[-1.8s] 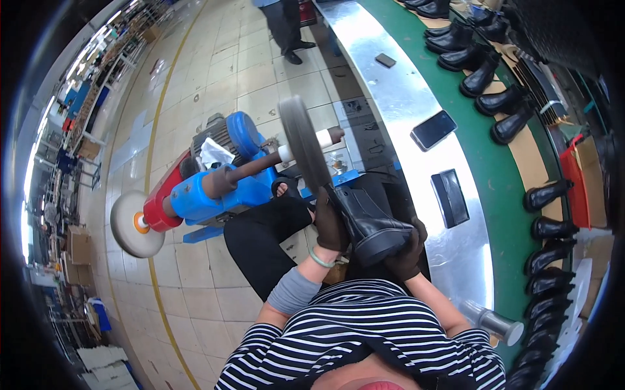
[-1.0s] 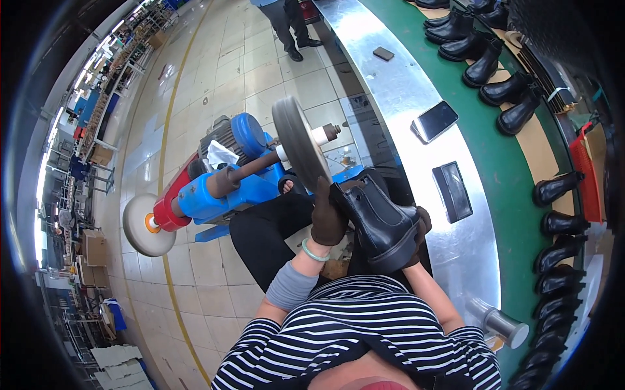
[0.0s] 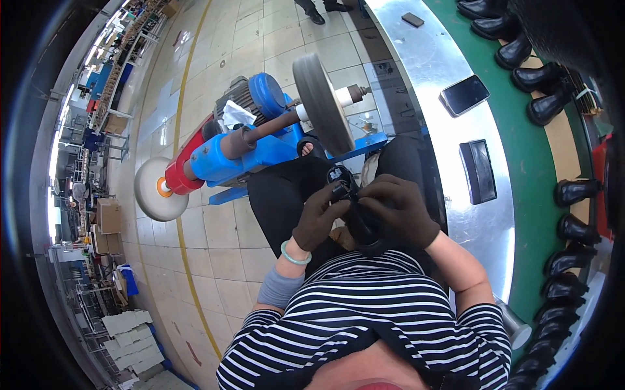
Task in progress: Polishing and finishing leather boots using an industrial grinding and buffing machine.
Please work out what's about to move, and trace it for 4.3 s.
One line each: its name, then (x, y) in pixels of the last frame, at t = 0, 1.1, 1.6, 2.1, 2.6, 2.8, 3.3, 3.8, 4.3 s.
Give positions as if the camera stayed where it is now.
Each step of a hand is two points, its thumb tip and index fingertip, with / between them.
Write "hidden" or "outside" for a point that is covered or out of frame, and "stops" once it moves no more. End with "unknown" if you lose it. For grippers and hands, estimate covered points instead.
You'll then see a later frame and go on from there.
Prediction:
black leather ankle boot: (359, 214) (369, 197) (369, 191) (372, 196) stops
left hand: (347, 204)/(353, 194) (368, 202)/(369, 193) (371, 204)/(371, 194) (369, 200)/(370, 193) (369, 197)/(371, 193) (368, 195)/(369, 190) (366, 192)/(368, 186) stops
right hand: (366, 206)/(364, 196) (381, 201)/(381, 194) (380, 196)/(383, 192) stops

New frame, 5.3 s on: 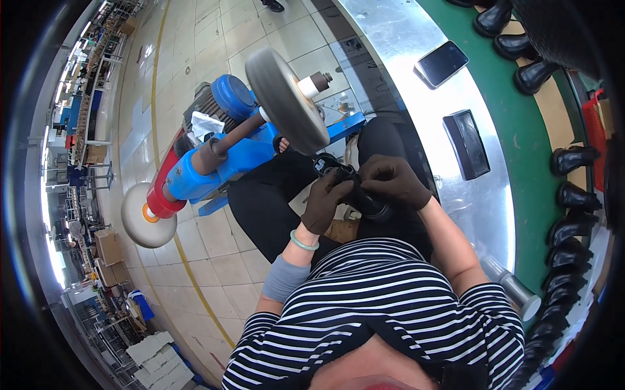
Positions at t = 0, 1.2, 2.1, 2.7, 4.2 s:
black leather ankle boot: (359, 192) (360, 191) (363, 189) (367, 191) (347, 177)
left hand: (350, 184)/(355, 177) (353, 181)/(358, 178) (360, 185)/(364, 178) (369, 186)/(370, 180) (396, 191)/(393, 186)
right hand: (366, 186)/(366, 183) (372, 188)/(369, 183) (378, 188)/(376, 182) (386, 180)/(385, 176) (401, 181)/(399, 178)

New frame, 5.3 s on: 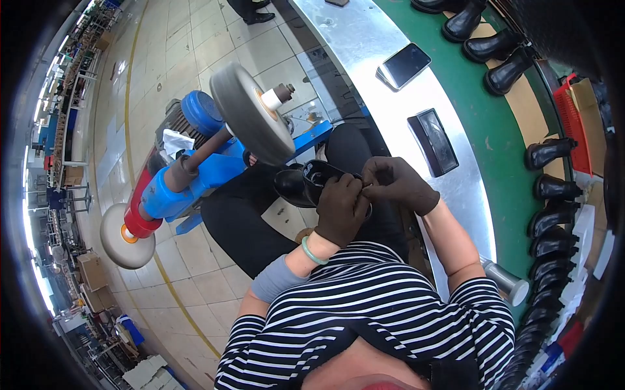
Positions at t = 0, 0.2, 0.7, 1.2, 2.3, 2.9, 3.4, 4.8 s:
black leather ankle boot: (312, 185) (312, 182) (312, 181) (347, 186) (333, 195) (327, 185) (349, 161) outside
left hand: (364, 193)/(361, 188) (363, 189)/(360, 185) (361, 188)/(358, 184) (340, 166)/(341, 170) (301, 133)/(308, 122) (278, 114)/(277, 117) (265, 99)/(271, 104) (377, 164)/(386, 144)
right hand: (368, 193)/(365, 184) (373, 182)/(364, 174) (364, 186)/(363, 178) (385, 180)/(378, 145) (386, 178)/(366, 186) (392, 177)/(377, 176) (412, 156)/(383, 147) outside

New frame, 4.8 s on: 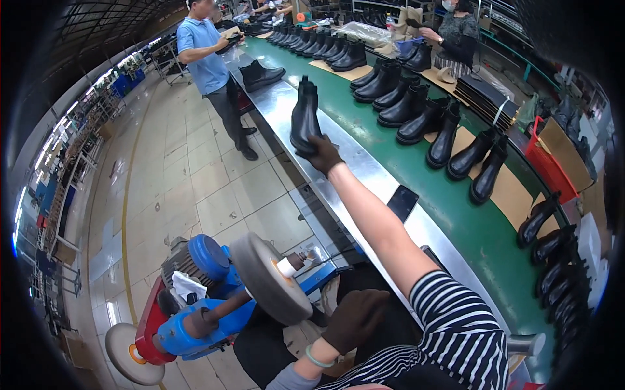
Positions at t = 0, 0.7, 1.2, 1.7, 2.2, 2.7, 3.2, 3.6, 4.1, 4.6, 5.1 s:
black leather ankle boot: (536, 220) (536, 220) (537, 222) (541, 210) (370, 156) (317, 129) stops
black rectangular polishing wax block: (433, 257) (433, 257) (433, 257) (433, 257) (433, 257) (433, 257) (429, 275) (427, 269) (429, 269) (424, 280) (321, 305)
left hand: (381, 309)/(386, 293) (383, 329)/(384, 319) (381, 348)/(378, 338) (389, 338)/(384, 329) (385, 338)/(379, 330) (378, 338)/(375, 329) (379, 343)/(375, 334) (375, 338)/(371, 330) (373, 333)/(368, 326) (391, 315)/(387, 296) (331, 306)/(333, 295)
right hand: (306, 149)/(306, 136) (512, 225)/(508, 224) (534, 230)/(528, 219) (531, 219)/(522, 217) (394, 180)/(381, 185) (303, 171)/(307, 159) (407, 267)/(424, 225) (415, 271)/(432, 249) (424, 278)/(441, 258) (415, 284)/(418, 274) (322, 320)/(326, 296)

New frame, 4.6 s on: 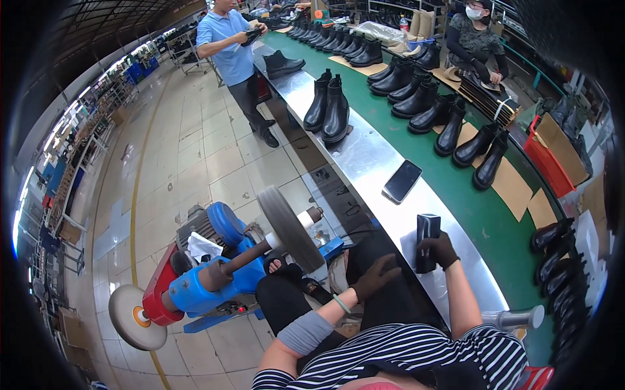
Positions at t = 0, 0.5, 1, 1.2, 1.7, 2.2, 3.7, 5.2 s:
black leather ankle boot: (490, 162) (490, 162) (490, 162) (490, 162) (490, 162) (490, 162) (347, 277) (339, 282)
black rectangular polishing wax block: (427, 242) (333, 259) (319, 272) (319, 271) (329, 265) (446, 248) stops
left hand: (397, 271)/(392, 256) (341, 264)/(343, 254) (331, 281)/(333, 274) (331, 283)/(333, 277) (335, 273)/(338, 265) (370, 284)/(364, 266) (318, 258)/(327, 253) (308, 259)/(322, 252)
right hand: (418, 246)/(421, 239) (333, 276)/(338, 253) (320, 287)/(326, 262) (318, 288)/(326, 263) (331, 284)/(336, 258) (438, 244)/(448, 230) (340, 235)/(330, 238) (348, 222)/(323, 228)

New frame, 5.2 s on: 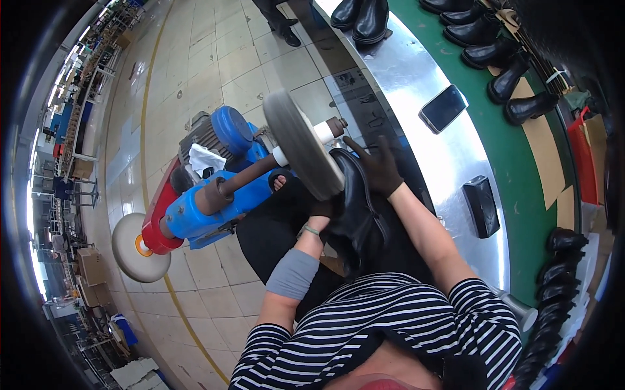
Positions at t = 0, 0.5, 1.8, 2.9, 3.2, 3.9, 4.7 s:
black leather ankle boot: (353, 213) (355, 207) (371, 205) (398, 229) (349, 252) (327, 213) (337, 223)
right hand: (374, 141)/(342, 143) (366, 152)/(341, 146) (383, 212)/(372, 209) (431, 242)/(420, 199) (371, 220)/(375, 197) (338, 160)/(334, 158) (341, 158)/(329, 159)

